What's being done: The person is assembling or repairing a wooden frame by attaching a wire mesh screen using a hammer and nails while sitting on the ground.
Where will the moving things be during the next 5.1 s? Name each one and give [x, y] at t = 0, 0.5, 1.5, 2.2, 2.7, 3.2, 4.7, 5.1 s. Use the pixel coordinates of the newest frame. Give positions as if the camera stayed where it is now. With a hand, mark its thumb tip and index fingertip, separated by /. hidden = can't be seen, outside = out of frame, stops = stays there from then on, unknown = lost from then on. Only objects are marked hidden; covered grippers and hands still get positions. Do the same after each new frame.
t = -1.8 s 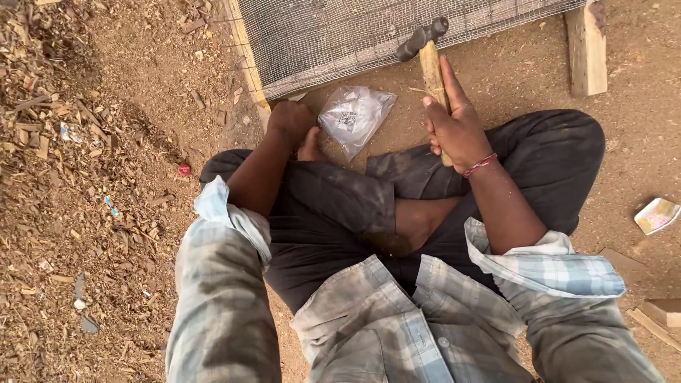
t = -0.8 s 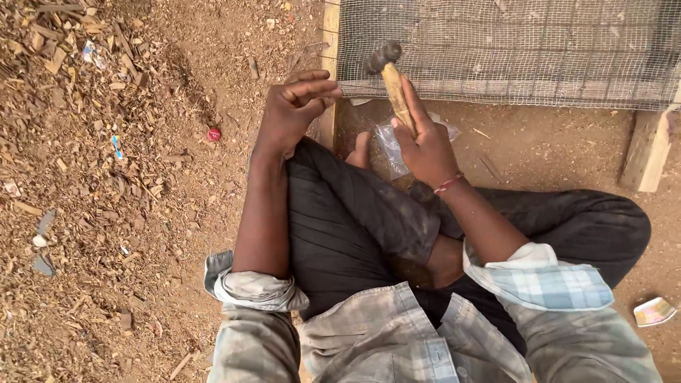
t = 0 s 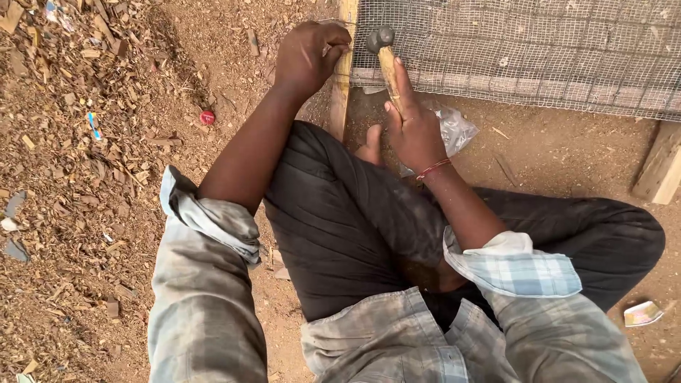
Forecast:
ball-peen hammer with wooden handle: [389, 72] [364, 44] [377, 36] [398, 8] [404, 18] [357, 21] [565, 176] [494, 205]
left hand: [347, 46]/[344, 41] [345, 47]/[327, 23] [330, 39]/[304, 23] [325, 46]/[305, 39] [326, 43]/[308, 38] [325, 42]/[305, 36] [356, 52]/[327, 25] [439, 140]/[443, 139]
right hand: [387, 106]/[401, 59] [371, 89]/[382, 32] [377, 79]/[399, 19] [379, 68]/[403, 13] [388, 65]/[411, 16] [365, 58]/outside [568, 202]/[584, 166] [510, 205]/[511, 199]

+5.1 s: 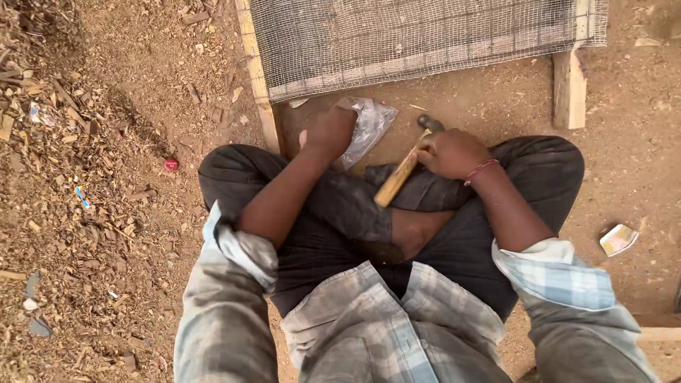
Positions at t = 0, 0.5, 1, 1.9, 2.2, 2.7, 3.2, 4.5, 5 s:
ball-peen hammer with wooden handle: [409, 162] [408, 158] [402, 149] [429, 79] [392, 94] [373, 75] [335, 80] [329, 41] [287, 39]
left hand: [345, 125]/[349, 124] [345, 125]/[348, 126] [319, 81]/[326, 80] [302, 67]/[302, 65] [298, 71]/[306, 66] [306, 75]/[303, 71] [301, 78]/[286, 64] [297, 85]/[247, 59] [296, 86]/[245, 59]
right hand: [418, 156]/[422, 152] [417, 152]/[425, 159] [381, 154]/[424, 124] [413, 124]/[415, 57] [383, 137]/[389, 94] [362, 122]/[373, 79] [334, 116]/[333, 72] [317, 81]/[313, 35] [286, 74]/[262, 25]

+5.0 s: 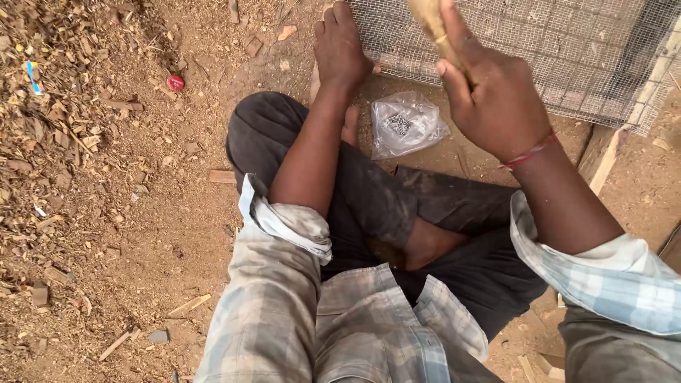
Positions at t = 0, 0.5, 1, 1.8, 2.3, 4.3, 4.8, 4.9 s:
ball-peen hammer with wooden handle: [434, 23] [464, 31] [517, 68] [450, 103] [472, 170] stops
wooden frame with wire mesh: [527, 45] [527, 45] [527, 45] [527, 45] [550, 45] outside outside outside
left hand: [375, 63]/[343, 8] [368, 55]/[343, 10] [368, 57]/[340, 10] [363, 52]/[337, 9] [366, 55]/[346, 28] [282, 202]/[263, 202] unknown
right hand: [438, 66]/[455, 4] [465, 69]/[473, 19] [463, 109]/[497, 70] [457, 137]/[476, 98] [590, 153]/[641, 141] outside [636, 67]/[561, 43] [655, 106]/[588, 65]

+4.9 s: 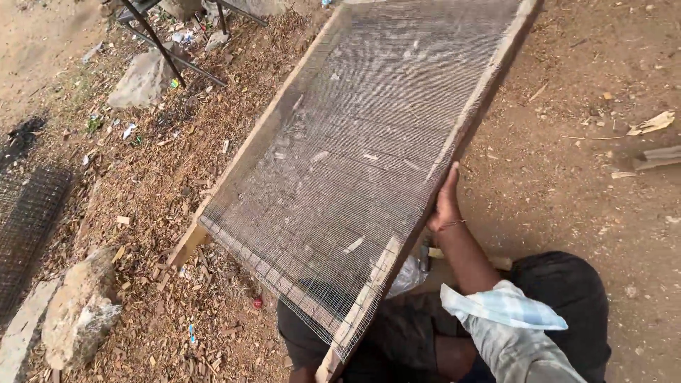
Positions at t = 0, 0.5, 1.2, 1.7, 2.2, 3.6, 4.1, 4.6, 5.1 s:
ball-peen hammer with wooden handle: [444, 254] [444, 254] [422, 240] [420, 225] [425, 224] [326, 203] [322, 188] [329, 168] [334, 166]
wooden frame with wire mesh: [356, 160] [391, 133] [340, 172] stops
right hand: [458, 164]/[426, 164] [476, 188]/[450, 185] [429, 248]/[431, 234] [426, 239]/[427, 221] [427, 238]/[428, 216] [328, 221]/[320, 189] [317, 214]/[312, 183] [312, 197]/[321, 165] [320, 200]/[322, 170]

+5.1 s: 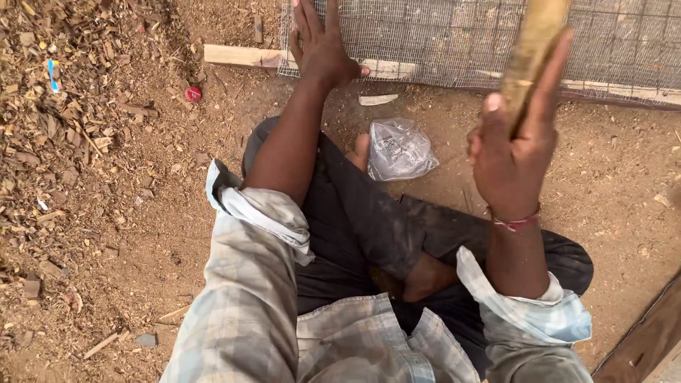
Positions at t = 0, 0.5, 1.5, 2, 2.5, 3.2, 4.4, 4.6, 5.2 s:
ball-peen hammer with wooden handle: [532, 51] [509, 53] [513, 17] [476, 89] [474, 134] [495, 150] [496, 147] [495, 146] [527, 135]
left hand: [364, 70]/outside [369, 64]/outside [362, 61]/[337, 7] [368, 61]/[338, 3] [384, 70]/[389, 55] [394, 140]/[398, 138] [489, 52]/[493, 51] [487, 54]/[502, 52] [489, 64]/[490, 61]
right hand: [480, 101]/[534, 53] [458, 100]/[511, 48] [477, 60]/[514, 3] [445, 114]/[495, 87] [466, 159]/[489, 120] [485, 174]/[508, 140] [484, 174]/[510, 140] [481, 173]/[509, 138] [511, 165]/[546, 128]

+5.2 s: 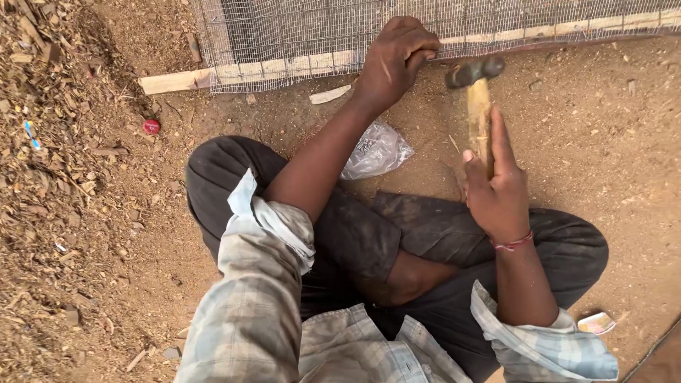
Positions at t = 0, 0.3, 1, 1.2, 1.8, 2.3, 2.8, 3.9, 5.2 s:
ball-peen hammer with wooden handle: [480, 117] [458, 69] [565, 57] [512, 67] [467, 76] [460, 70] [475, 61] [485, 87] [586, 97]
left hand: [435, 48]/[435, 45] [426, 48]/[418, 28] [422, 48]/[416, 17] [415, 52]/[415, 11] [412, 50]/[414, 15] [410, 55]/[405, 10] [403, 49]/outside [374, 110]/[379, 109] [488, 38]/[501, 40]
right hand: [467, 152]/[501, 105] [453, 115]/[481, 53] [520, 126]/[600, 75] [491, 112]/[565, 70] [462, 118]/[490, 66] [458, 104]/[485, 52] [477, 100]/[495, 30] [470, 117]/[505, 78] [561, 105]/[615, 93]

